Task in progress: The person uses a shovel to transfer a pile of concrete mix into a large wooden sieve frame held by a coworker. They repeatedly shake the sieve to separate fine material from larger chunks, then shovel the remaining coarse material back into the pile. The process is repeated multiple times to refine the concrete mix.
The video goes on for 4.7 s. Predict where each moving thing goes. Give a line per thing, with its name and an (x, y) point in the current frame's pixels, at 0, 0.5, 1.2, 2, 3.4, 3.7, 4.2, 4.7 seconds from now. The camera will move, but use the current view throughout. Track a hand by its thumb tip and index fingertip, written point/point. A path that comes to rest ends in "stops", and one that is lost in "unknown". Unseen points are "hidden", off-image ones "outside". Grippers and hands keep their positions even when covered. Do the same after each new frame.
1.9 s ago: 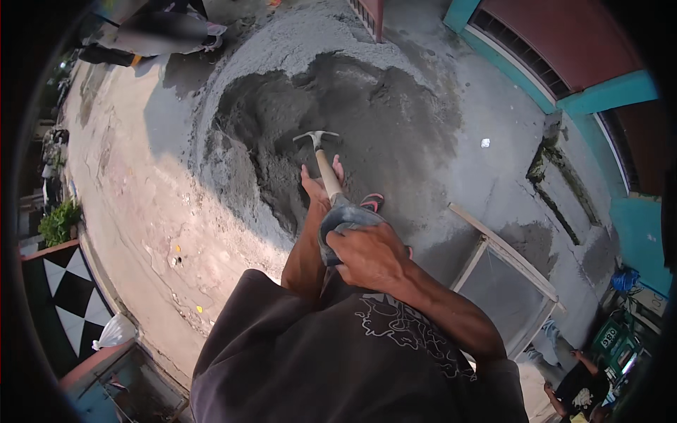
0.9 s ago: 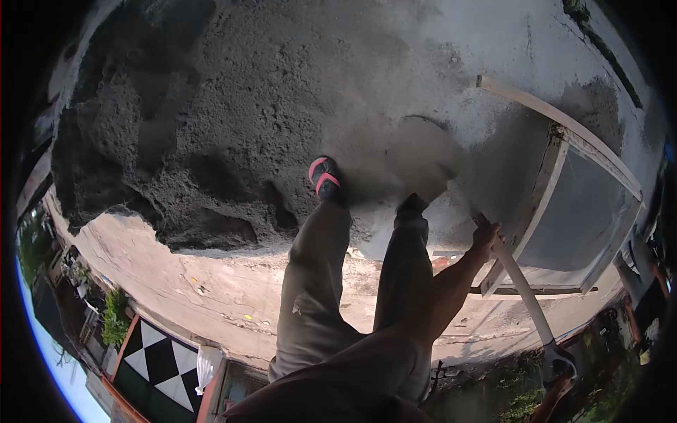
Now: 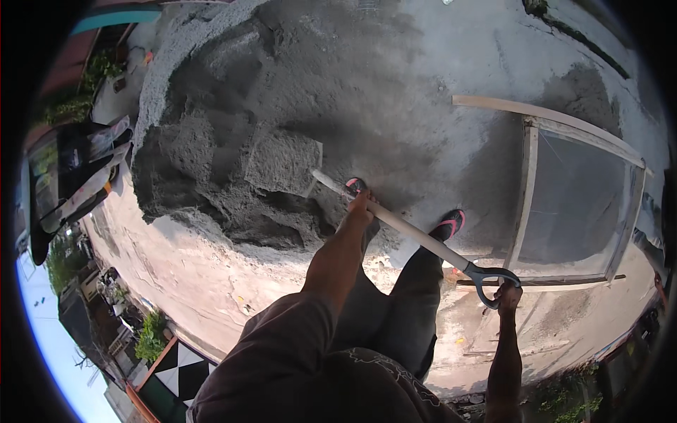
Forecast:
shovel with wooden shaft and black D-grip: (381, 213) (433, 265) (555, 331) (441, 214) (376, 154) (395, 184) (460, 262) (550, 320)
left hand: (368, 189)/(367, 192) (431, 231)/(427, 232) (569, 312)/(560, 313) (425, 170)/(427, 183) (359, 135)/(358, 140) (389, 163)/(387, 167) (474, 249)/(469, 248) (556, 317)/(552, 313)
right hand: (507, 277)/(505, 285) (485, 357)/(481, 364) (455, 416)/(452, 418) (499, 352)/(493, 361) (483, 217)/(481, 228) (497, 274)/(493, 284) (440, 377)/(434, 381) (445, 388)/(446, 390)

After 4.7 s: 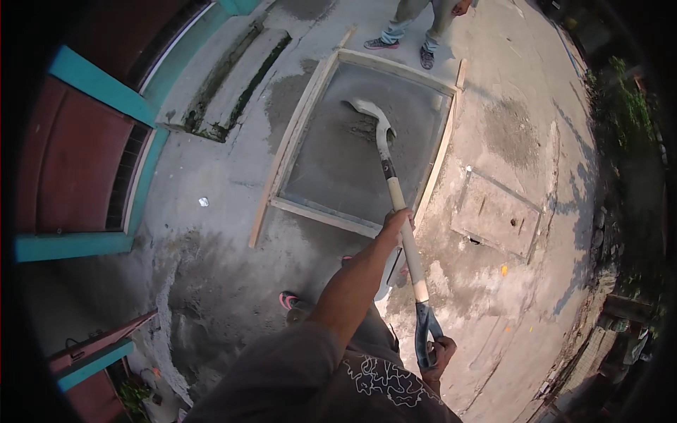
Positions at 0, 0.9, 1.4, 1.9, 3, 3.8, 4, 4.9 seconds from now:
shovel with wooden shaft and black D-grip: (404, 222) (290, 308) (310, 252) (251, 303) (350, 304) (429, 211) (376, 212) outside
left hand: (411, 210)/(407, 214) (283, 295)/(284, 299) (297, 250)/(299, 251) (244, 301)/(246, 303) (341, 289)/(341, 292) (428, 182)/(428, 189) (382, 178)/(391, 184) (131, 402)/(124, 391)
right hand: (431, 345)/(434, 346) (395, 304)/(399, 305) (372, 211)/(380, 219) (302, 272)/(304, 274) (468, 338)/(471, 342) (480, 349)/(485, 360) (511, 365)/(517, 381) unknown

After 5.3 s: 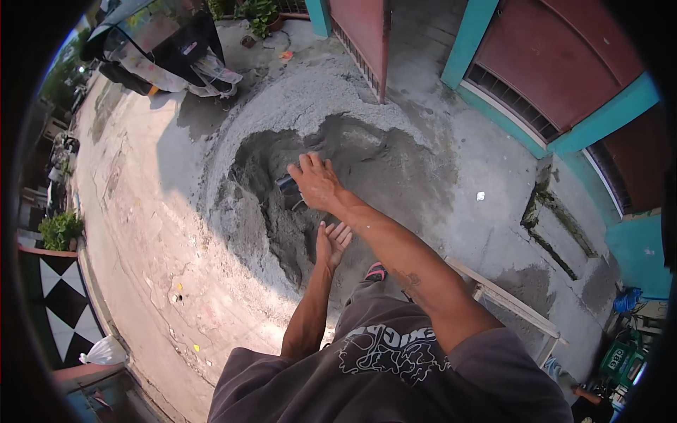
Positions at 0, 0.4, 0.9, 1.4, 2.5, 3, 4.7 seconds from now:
shovel with wooden shaft and black D-grip: (296, 192) (322, 191) hidden hidden hidden hidden hidden
large wooden-framed mesh sieve: (506, 333) (506, 333) (506, 333) (506, 333) (479, 348) (480, 344) (545, 377)
left hand: (323, 224)/(337, 224) (319, 303)/(319, 306) (401, 185)/(400, 186) (452, 279)/(448, 278) (452, 258)/(457, 250) (456, 255)/(460, 251) (561, 276)/(558, 269)
right hand: (309, 183)/(296, 164) (362, 208)/(359, 183) (426, 383)/(426, 387) (373, 368)/(374, 369) (381, 364)/(377, 369) (381, 366)/(380, 367) (440, 422)/outside

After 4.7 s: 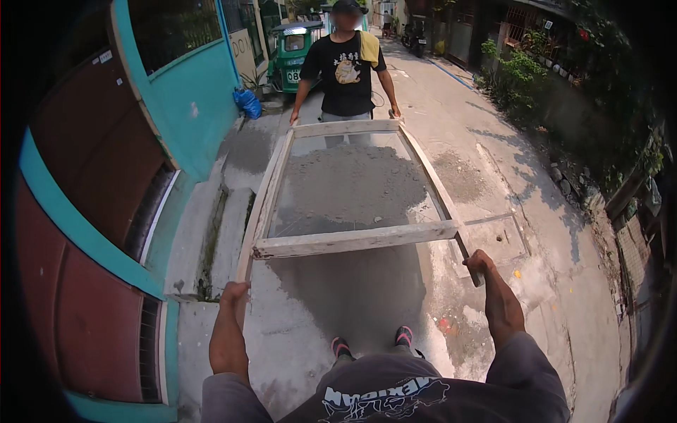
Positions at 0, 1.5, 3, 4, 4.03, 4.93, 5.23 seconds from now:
large wooden-framed mesh sieve: (351, 182) (372, 222) (351, 172) (345, 175) (342, 181) (355, 169) (361, 223)
left hand: (249, 285)/(247, 290) (286, 375)/(283, 376) (247, 276)/(245, 278) (238, 281)/(235, 283) (244, 293)/(240, 294) (236, 284)/(235, 285) (266, 378)/(261, 371)
right hand: (465, 263)/(472, 264) (483, 348)/(495, 343) (482, 241)/(490, 246) (486, 244)/(480, 248) (483, 258)/(480, 262) (474, 245)/(480, 247) (476, 336)/(480, 333)

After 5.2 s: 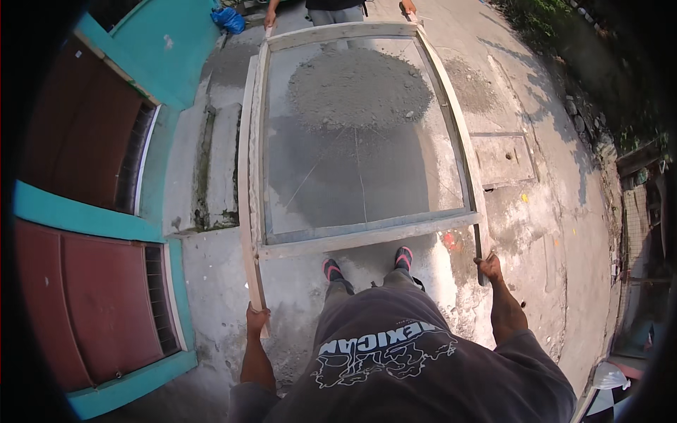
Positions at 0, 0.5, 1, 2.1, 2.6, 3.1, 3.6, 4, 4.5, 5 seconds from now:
large wooden-framed mesh sieve: (358, 127) (353, 85) (365, 128) (367, 125) (351, 73) (362, 125) (351, 86) (365, 131) (344, 66) (364, 128)
left hand: (267, 307)/(262, 300) (230, 227)/(230, 230) (271, 313)/(267, 310) (274, 312)/(270, 310) (228, 225)/(223, 228) (271, 308)/(265, 305) (240, 242)/(235, 243) (276, 318)/(270, 317) (225, 212)/(220, 215) (279, 313)/(273, 310)
right hand: (480, 260)/(484, 256) (479, 173)/(489, 176) (479, 266)/(491, 262) (478, 263)/(490, 259) (480, 171)/(490, 174) (477, 254)/(488, 250) (478, 189)/(489, 189) (479, 271)/(490, 268) (483, 157)/(493, 161) (483, 262)/(496, 258)

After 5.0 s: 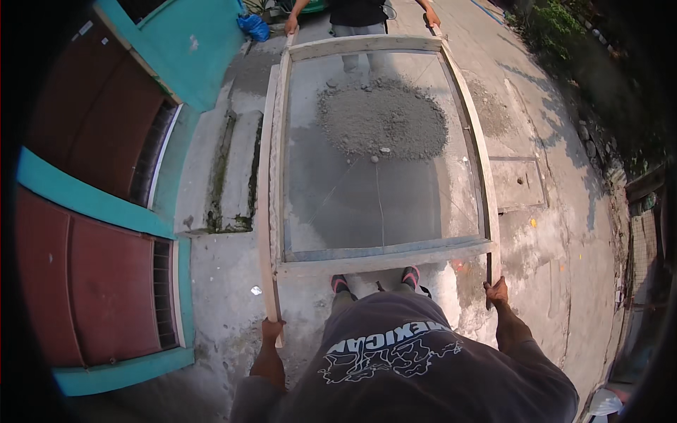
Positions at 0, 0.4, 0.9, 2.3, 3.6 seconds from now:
large wooden-framed mesh sieve: (379, 146) (360, 81) (378, 160) (364, 86) (372, 134)
left hand: (282, 320)/(276, 317) (233, 206)/(226, 208) (290, 330)/(282, 326) (237, 214)/(227, 214) (255, 271)/(247, 269)
right hand: (487, 282)/(499, 278) (492, 165)/(501, 172) (493, 288)/(502, 284) (491, 177)/(501, 181) (476, 235)/(490, 232)

